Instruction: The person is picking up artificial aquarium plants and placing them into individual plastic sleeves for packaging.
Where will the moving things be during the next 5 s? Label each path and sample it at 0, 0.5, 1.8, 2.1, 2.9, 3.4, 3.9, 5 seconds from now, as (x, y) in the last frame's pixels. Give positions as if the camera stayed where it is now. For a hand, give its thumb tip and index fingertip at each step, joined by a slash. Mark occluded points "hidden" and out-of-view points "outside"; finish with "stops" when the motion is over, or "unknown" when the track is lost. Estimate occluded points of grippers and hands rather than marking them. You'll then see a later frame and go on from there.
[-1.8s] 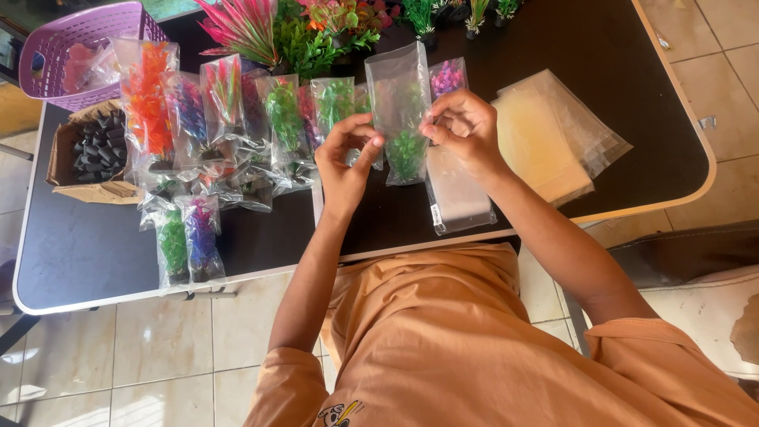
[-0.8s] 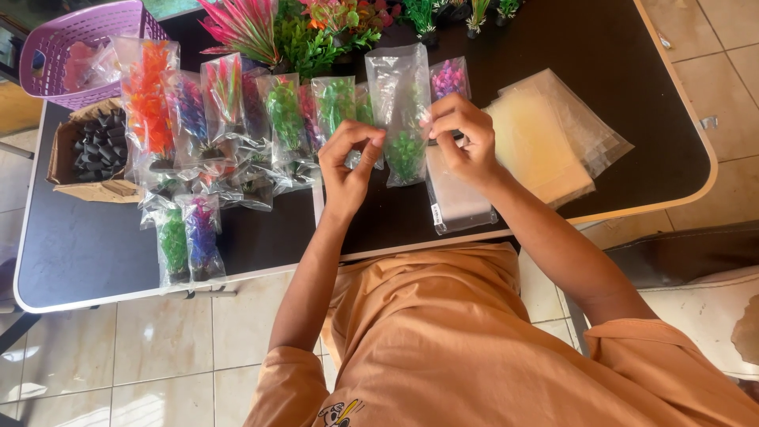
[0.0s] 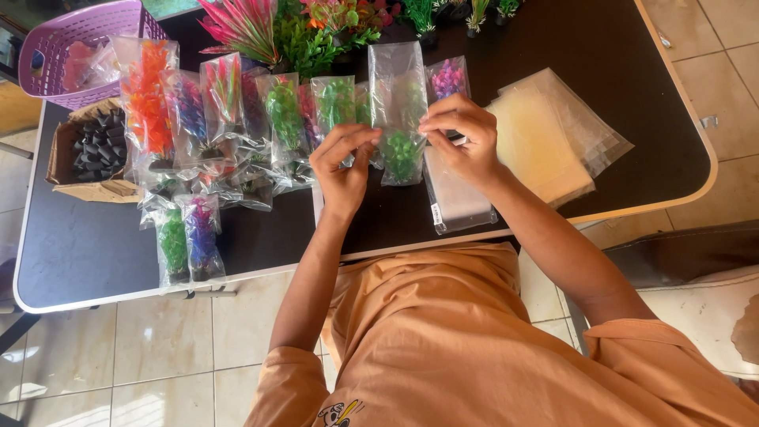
green plastic plant in clear sleeve: (400, 134) (399, 138) (397, 156) (397, 149) (400, 158) (400, 155) (402, 164) (381, 140)
left hand: (375, 133)/(383, 133) (374, 131)/(381, 130) (367, 133)/(373, 130) (357, 132)/(372, 111) (400, 150)/(387, 128) (400, 149)/(389, 130) (392, 143)/(387, 138) (386, 166)/(373, 147)
right hand: (419, 123)/(419, 129) (422, 122)/(420, 126) (400, 171)/(390, 120) (395, 165)/(393, 142) (393, 160)/(395, 150) (404, 143)/(423, 159) (390, 145)/(421, 165) (414, 122)/(400, 125)

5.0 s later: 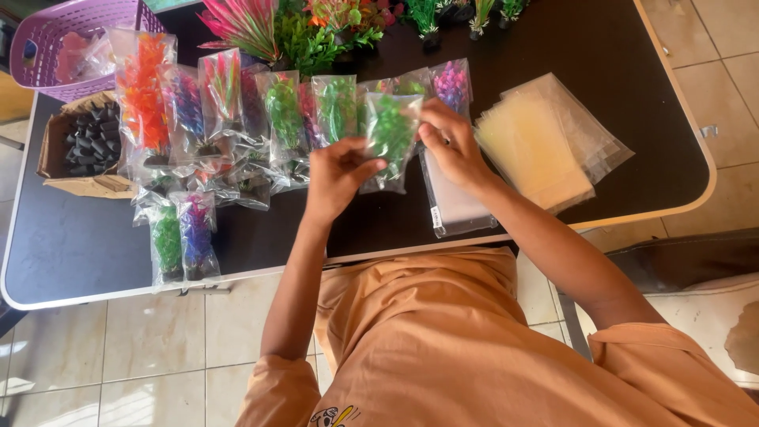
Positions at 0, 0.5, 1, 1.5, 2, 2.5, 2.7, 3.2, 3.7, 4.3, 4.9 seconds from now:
green plastic plant in clear sleeve: (389, 140) (216, 221) (191, 235) (200, 237) (229, 229) stops
clear plastic sleeve: hidden hidden hidden hidden hidden hidden hidden (556, 160) (459, 196) (430, 203) (443, 202)
left hand: (387, 165)/(375, 145) (239, 238)/(209, 203) (233, 222)/(199, 201) (269, 218)/(235, 188) (285, 220)/(249, 178) (461, 241)/(465, 194) (464, 244)/(465, 205) (455, 228)/(460, 195) (456, 236)/(426, 153) (404, 200)/(355, 152) (405, 195)/(382, 161)
right hand: (417, 121)/(403, 123) (415, 129)/(401, 128) (400, 151)/(394, 150) (396, 157)/(393, 157) (430, 142)/(428, 142) (548, 172)/(537, 153) (542, 168)/(540, 163) (593, 146)/(596, 147) (477, 174)/(478, 168) (509, 168)/(524, 143) (502, 169)/(505, 131)

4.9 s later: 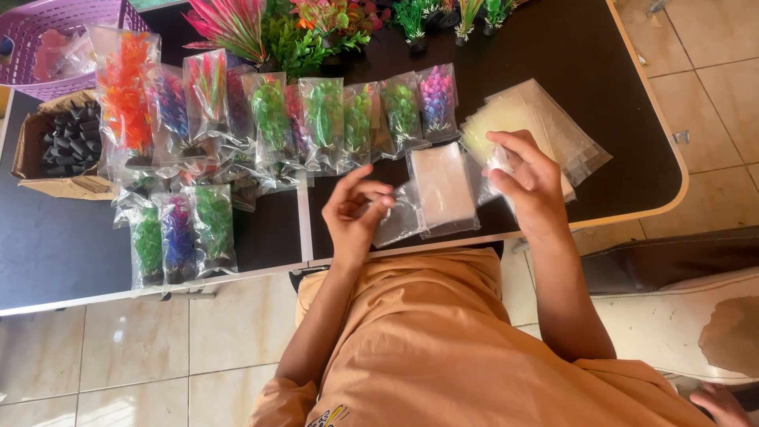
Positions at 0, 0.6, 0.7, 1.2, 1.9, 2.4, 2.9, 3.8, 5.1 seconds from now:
clear plastic sleeve: (429, 204) (426, 208) (419, 209) (404, 214) (394, 197) (307, 203) (308, 231) (310, 231) (312, 195)
green leafy plastic plant with black base: (412, 21) (412, 21) (412, 21) (412, 21) (412, 21) (412, 21) (412, 21) (414, 6) (403, 63)
left hand: (392, 198)/(370, 164) (383, 215)/(369, 183) (375, 216)/(364, 183) (392, 227)/(381, 190) (357, 224)/(352, 193) (234, 192)/(226, 196) (377, 219)/(388, 203) (359, 203)/(372, 209) (354, 146)/(350, 147)
right hand: (486, 172)/(489, 135) (497, 175)/(514, 121) (489, 173)/(506, 126) (437, 188)/(444, 166) (484, 155)/(497, 134) (417, 192)/(428, 165) (386, 245)/(369, 198) (388, 61)/(396, 38) (397, 55)/(377, 60)

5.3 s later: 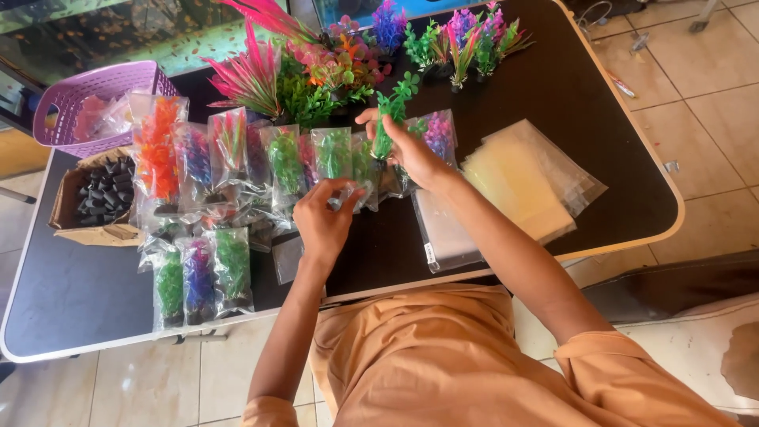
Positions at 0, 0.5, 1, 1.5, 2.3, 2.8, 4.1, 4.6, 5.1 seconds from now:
clear plastic sleeve: (318, 235) (312, 237) (313, 238) (315, 237) (315, 241) (314, 242) (314, 244) (326, 240) (337, 249)
green leafy plastic plant with black base: (391, 116) (389, 149) (390, 151) (393, 148) (396, 147) (394, 148) (396, 145) (401, 142) (412, 134)
left hand: (359, 188)/(352, 185) (356, 187)/(344, 171) (357, 188)/(343, 169) (358, 191)/(341, 168) (363, 194)/(340, 169) (355, 188)/(329, 162) (361, 193)/(320, 160) (382, 222)/(363, 180) (393, 235)/(382, 223)
right hand: (385, 115)/(362, 118) (376, 170)/(366, 152) (375, 170)/(371, 148) (378, 166)/(374, 152) (378, 161)/(375, 161) (375, 163)/(373, 164) (381, 150)/(380, 158) (386, 142)/(386, 152) (395, 129)/(396, 139)

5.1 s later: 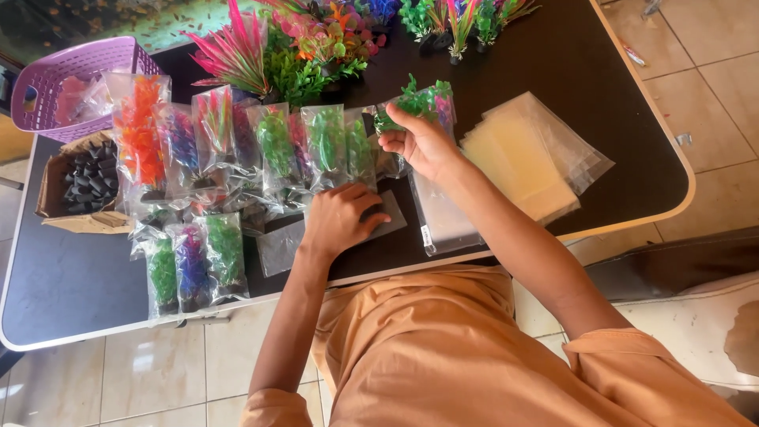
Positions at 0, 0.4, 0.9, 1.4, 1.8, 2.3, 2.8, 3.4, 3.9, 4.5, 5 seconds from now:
clear plastic sleeve: (331, 234) (333, 235) (325, 227) (316, 222) (314, 225) (308, 225) (305, 223) (307, 227) (307, 232) (311, 230) (316, 231)
green leafy plastic plant with black base: (407, 110) (406, 110) (406, 109) (391, 127) (388, 136) (382, 145) (386, 141) (383, 145) (374, 152) (373, 157) (378, 170)
left hand: (389, 218)/(377, 205) (394, 216)/(381, 217) (376, 198)/(370, 195) (352, 178)/(341, 178) (354, 179)/(342, 173) (367, 188)/(344, 160) (366, 184)/(337, 152) (371, 188)/(345, 150) (360, 179)/(334, 149) (365, 187)/(335, 146) (374, 205)/(360, 177)
right hand: (389, 105)/(390, 116) (386, 106)/(389, 118) (387, 108)/(389, 119) (375, 145)/(371, 133) (370, 161)/(366, 140) (366, 171)/(362, 145) (367, 167)/(363, 146) (365, 170)/(364, 149) (372, 174)/(357, 113) (367, 165)/(368, 149) (368, 185)/(361, 164)

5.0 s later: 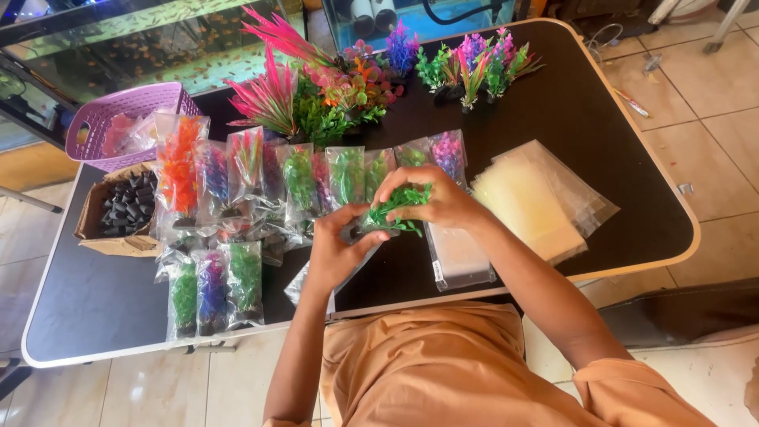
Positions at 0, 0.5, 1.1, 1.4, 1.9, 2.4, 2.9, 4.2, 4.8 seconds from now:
clear plastic sleeve: (334, 261) (391, 267) (394, 263) (405, 272) (403, 260) (407, 257) (404, 258) (400, 258) (399, 263)
green leafy plastic plant with black base: (395, 206) (393, 203) (417, 223) (420, 231) (410, 217) (413, 221) (415, 227) (407, 220) (403, 221)
left hand: (389, 238)/(378, 212) (404, 228)/(387, 208) (434, 253)/(406, 222) (434, 246)/(422, 216) (430, 233)/(420, 216) (437, 234)/(424, 212) (434, 241)/(416, 210) (427, 219)/(413, 202) (422, 225)/(407, 209)
right hand: (386, 219)/(380, 200) (407, 222)/(396, 153) (422, 236)/(411, 203) (424, 231)/(417, 221) (434, 207)/(412, 220) (430, 214)/(422, 219) (428, 210)/(442, 226) (415, 226)/(418, 206) (407, 230)/(403, 213)

